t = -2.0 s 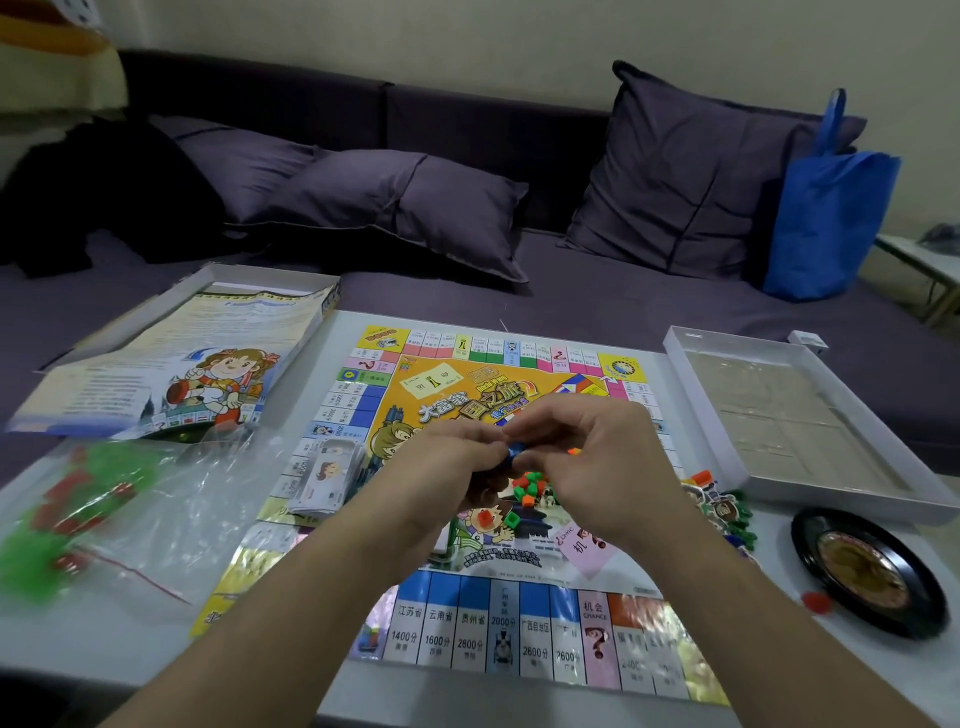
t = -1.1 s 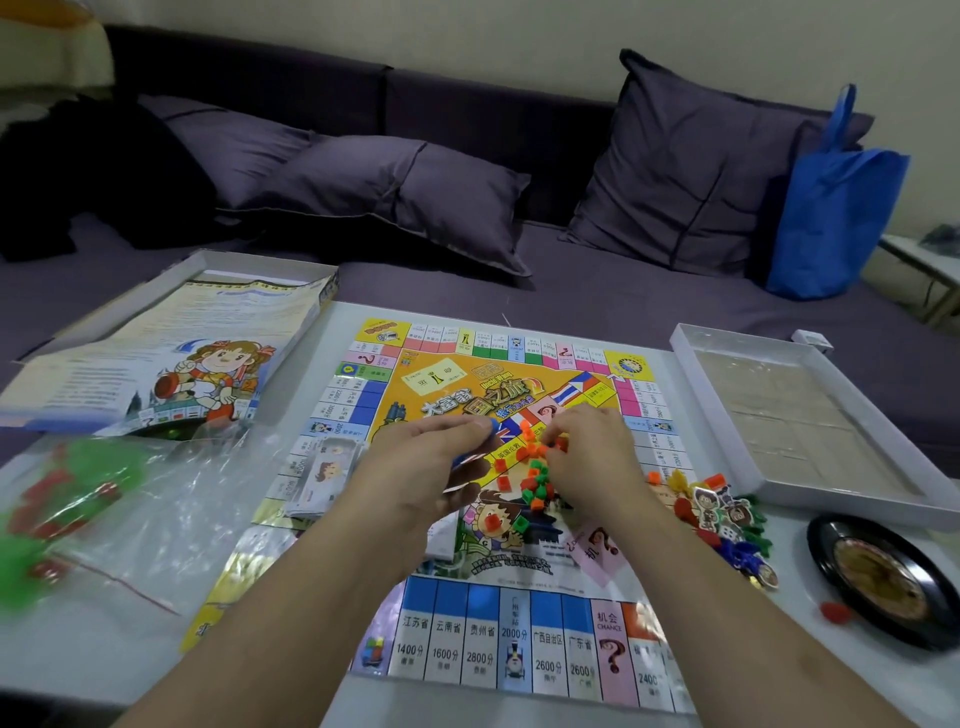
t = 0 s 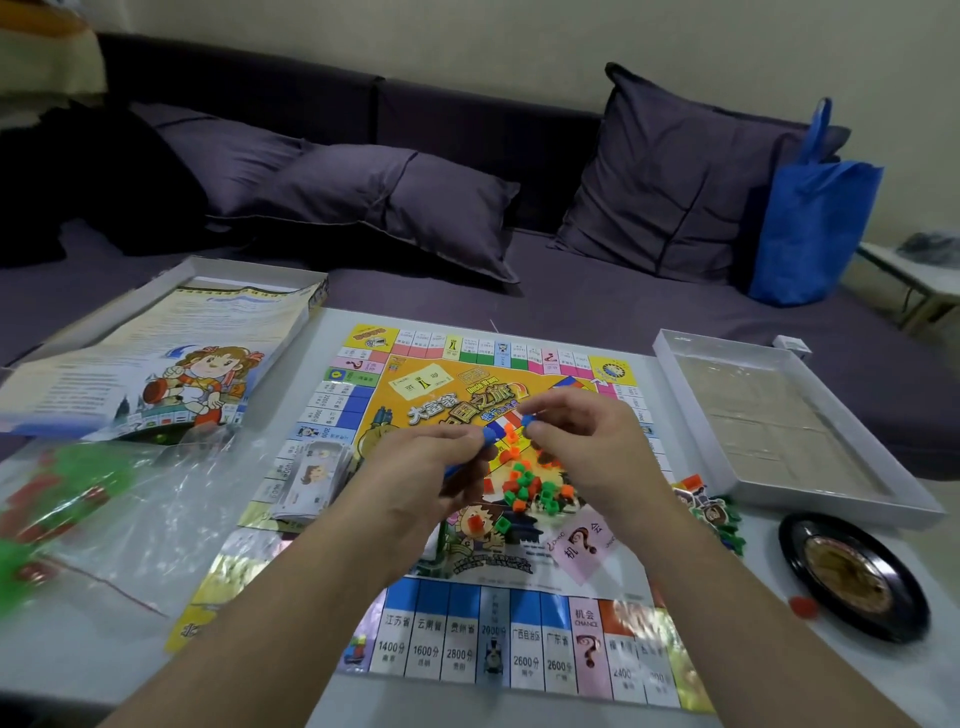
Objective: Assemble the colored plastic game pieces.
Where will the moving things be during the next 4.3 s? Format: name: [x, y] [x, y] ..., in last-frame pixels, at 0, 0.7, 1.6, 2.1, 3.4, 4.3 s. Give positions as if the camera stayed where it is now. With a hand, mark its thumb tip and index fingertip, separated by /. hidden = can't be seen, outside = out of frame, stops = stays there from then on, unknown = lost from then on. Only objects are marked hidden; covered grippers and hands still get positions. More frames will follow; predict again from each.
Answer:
stack of blue plastic pieces: [473, 450] [481, 453] [479, 456] [527, 451] [591, 442] [596, 444]
left hand: [477, 443]/[489, 443] [495, 435]/[516, 444] [479, 435]/[508, 439] [517, 445]/[554, 451] [509, 491]/[520, 483] [499, 482]/[515, 473]
right hand: [529, 428]/[520, 412] [512, 430]/[511, 423] [503, 453]/[517, 411] [519, 454]/[522, 447] [618, 464]/[607, 461] [601, 502]/[588, 506]

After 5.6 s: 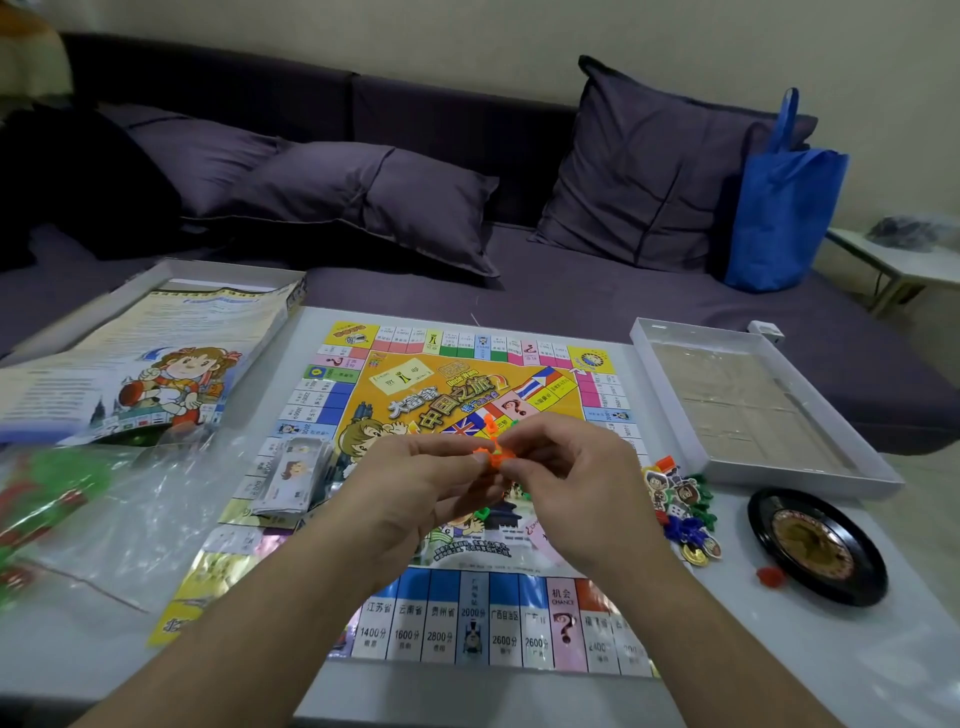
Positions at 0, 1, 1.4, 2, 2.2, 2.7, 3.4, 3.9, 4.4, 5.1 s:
stack of orange plastic pieces: [494, 456] [501, 456] [501, 472] [490, 459] [491, 454] [486, 450] [498, 440] [494, 447] [491, 461] [440, 440]
left hand: [483, 475]/[494, 461] [507, 477]/[508, 459] [505, 487]/[506, 465] [496, 467]/[496, 460] [493, 463]/[493, 455] [493, 465]/[489, 463] [497, 465]/[499, 441] [492, 457]/[496, 443] [486, 473]/[488, 471] [447, 450]/[444, 446]
right hand: [507, 464]/[498, 450] [520, 455]/[511, 444] [510, 476]/[495, 451] [508, 465]/[496, 451] [507, 458]/[497, 437] [500, 478]/[484, 439] [499, 458]/[495, 429] [509, 456]/[500, 439] [508, 468]/[481, 448] [495, 473]/[493, 474]

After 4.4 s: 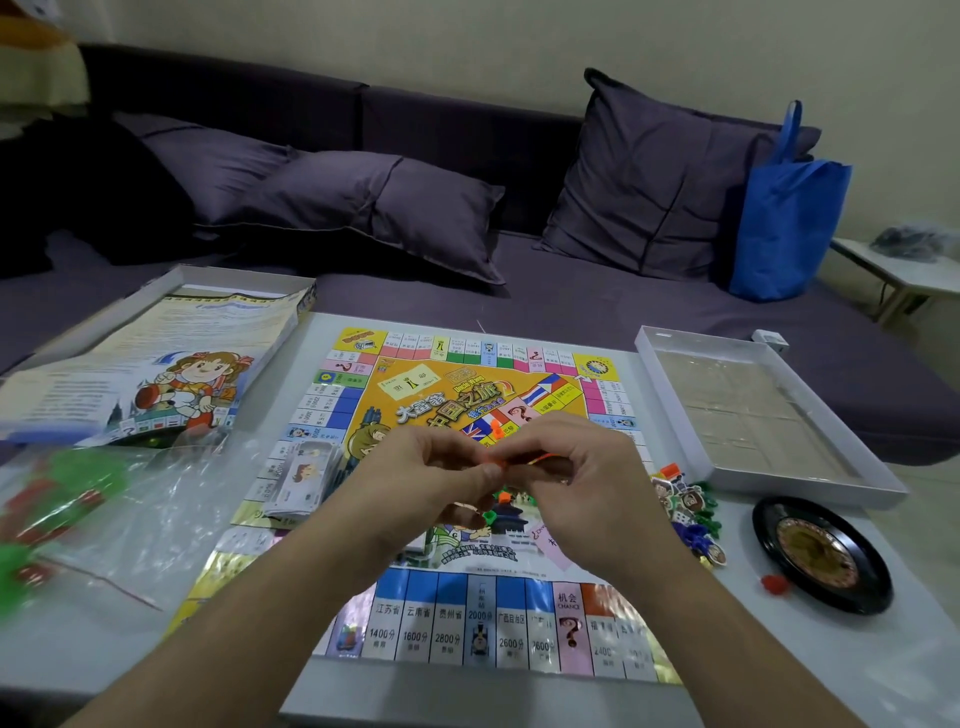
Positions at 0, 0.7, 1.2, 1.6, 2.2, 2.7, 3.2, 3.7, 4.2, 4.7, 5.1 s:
stack of orange plastic pieces: [499, 465] [449, 445] [485, 463] [483, 474] [471, 436] [456, 436] [460, 444] [457, 444] [450, 446] [483, 445] [490, 442]
left hand: [494, 478]/[497, 475] [456, 454]/[453, 450] [488, 473]/[493, 466] [485, 482]/[495, 480] [473, 449]/[475, 442] [456, 438]/[460, 443] [461, 451]/[468, 445] [459, 451]/[463, 443] [454, 455]/[458, 442] [479, 454]/[484, 458] [482, 449]/[491, 462]
right hand: [516, 473]/[490, 452] [502, 478]/[500, 479] [496, 468]/[502, 459] [506, 475]/[495, 473] [573, 450]/[542, 435] [571, 472]/[546, 448] [553, 483]/[545, 480] [503, 455]/[497, 463] [500, 466]/[490, 464] [493, 449]/[496, 439] [499, 448]/[500, 439]

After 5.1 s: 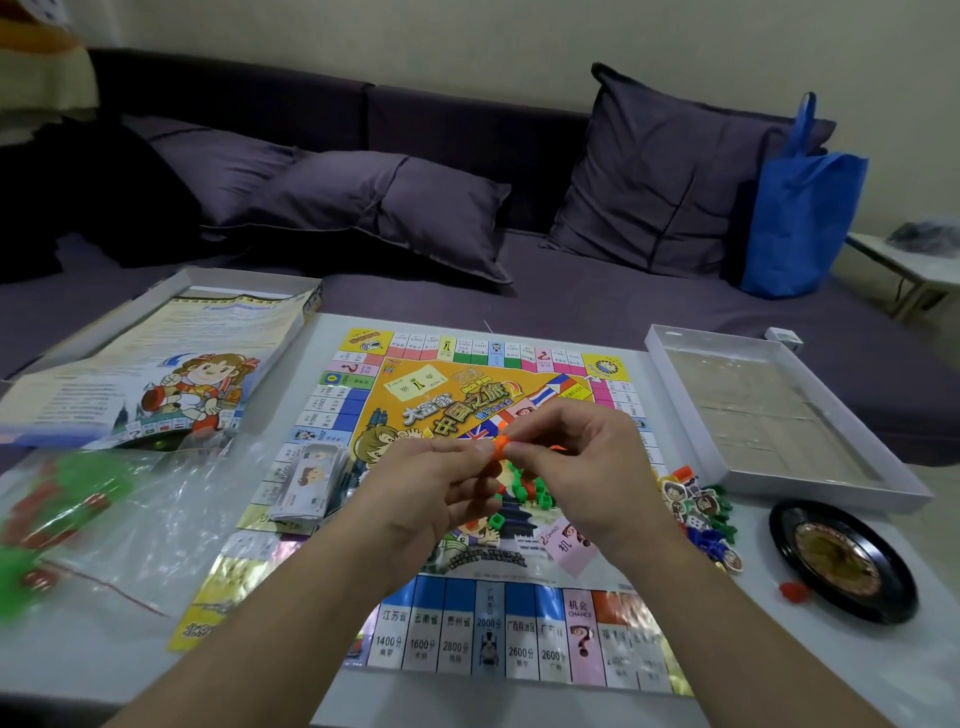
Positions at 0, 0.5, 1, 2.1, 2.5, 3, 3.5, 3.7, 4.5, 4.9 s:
stack of orange plastic pieces: [498, 446] [487, 437] [503, 440] [507, 451] [451, 442] [443, 434] [465, 442] [499, 426] [504, 425] [490, 411]
left hand: [490, 453]/[500, 466] [489, 444]/[501, 461] [497, 442]/[505, 458] [506, 452]/[516, 468] [467, 432]/[478, 441] [451, 429]/[472, 433] [475, 432]/[487, 436] [492, 438]/[505, 436] [489, 434]/[501, 427] [474, 415]/[484, 416]
right hand: [507, 451]/[509, 442] [499, 443]/[499, 428] [514, 444]/[516, 414] [525, 453]/[516, 430] [607, 430]/[574, 416] [540, 454]/[537, 444] [529, 432]/[527, 426] [509, 428]/[509, 417] [510, 429]/[511, 419] [521, 417]/[516, 391]

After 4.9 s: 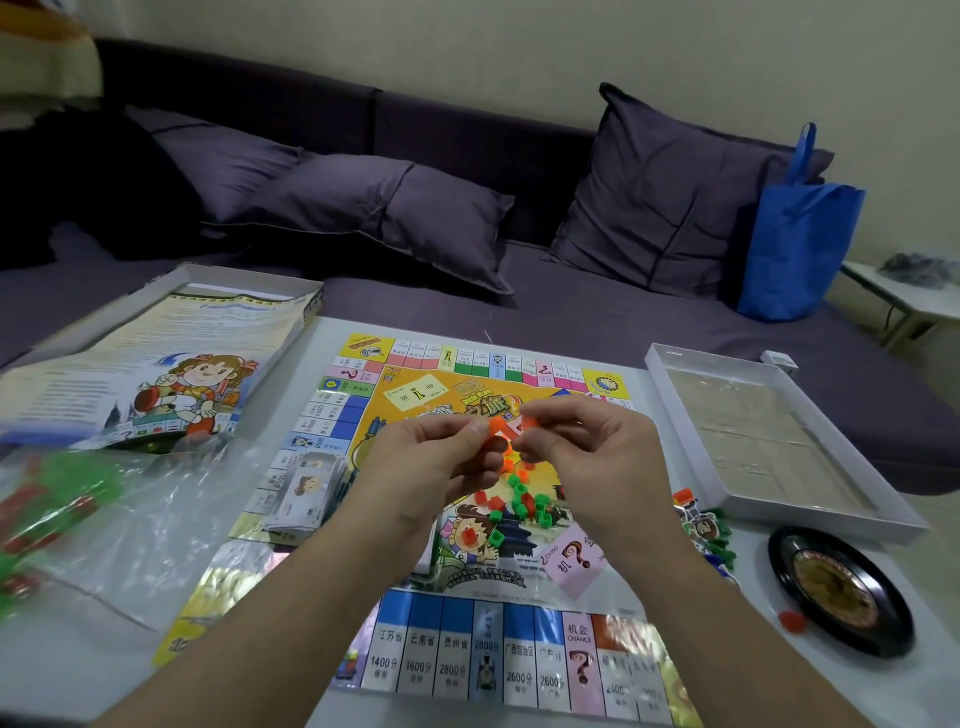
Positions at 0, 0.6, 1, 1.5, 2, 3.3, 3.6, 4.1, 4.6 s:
stack of orange plastic pieces: [497, 428] [506, 434] [496, 447] [440, 461] [444, 465] [475, 463] [492, 461] [440, 455] [445, 458]
left hand: [481, 431]/[490, 432] [494, 438]/[511, 444] [495, 433]/[517, 447] [456, 440]/[469, 443] [462, 442]/[475, 447] [486, 444]/[500, 446] [482, 459]/[500, 446] [453, 444]/[462, 449] [451, 450]/[465, 444]
right hand: [529, 435]/[525, 409] [521, 432]/[521, 419] [519, 426]/[516, 420] [547, 476]/[519, 449] [521, 475]/[506, 470] [509, 436]/[485, 435] [497, 454]/[475, 451] [468, 534]/[463, 521] [498, 470]/[489, 461]

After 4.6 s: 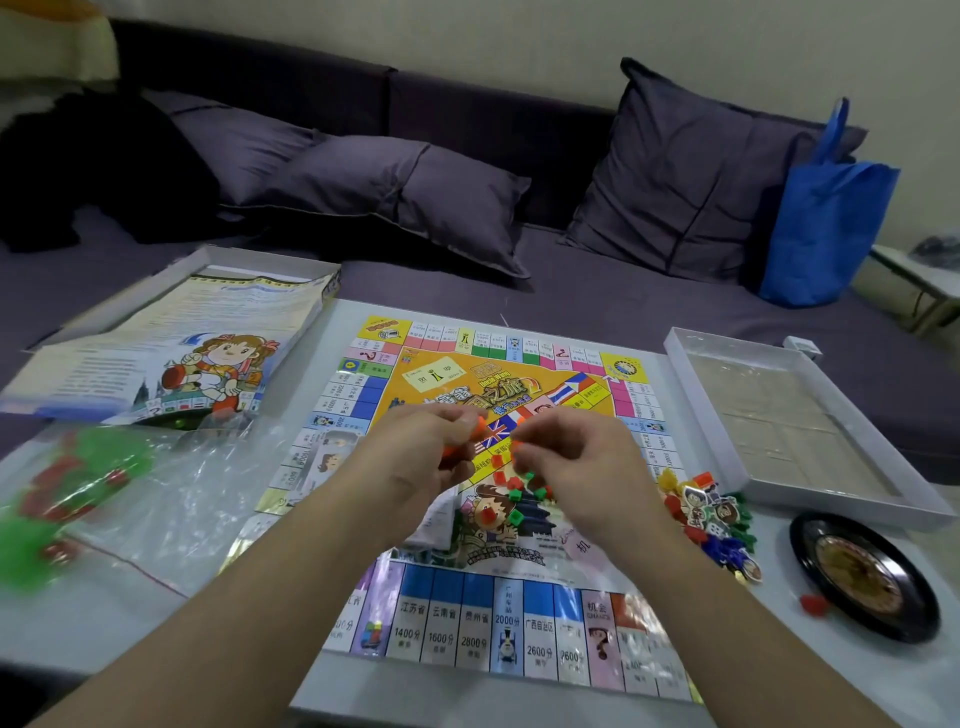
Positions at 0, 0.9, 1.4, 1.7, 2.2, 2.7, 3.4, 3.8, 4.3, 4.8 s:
stack of orange plastic pieces: [466, 437] [502, 444] [465, 427] [461, 428] [468, 443] [492, 447] [510, 433] [503, 440] [493, 438] [511, 424]
left hand: [472, 430]/[487, 424] [496, 442]/[509, 428] [480, 417]/[481, 408] [477, 413]/[478, 406] [489, 411]/[485, 424] [512, 422]/[513, 438] [502, 438]/[513, 440] [493, 442]/[506, 452] [498, 431]/[508, 432] [501, 426]/[508, 430]
right hand: [519, 449]/[511, 440] [513, 438]/[505, 429] [570, 428]/[552, 406] [520, 428]/[510, 407] [517, 416]/[514, 393] [524, 427]/[516, 404] [532, 424]/[518, 412] [519, 437]/[502, 422] [536, 428]/[531, 405] [536, 432]/[521, 408]

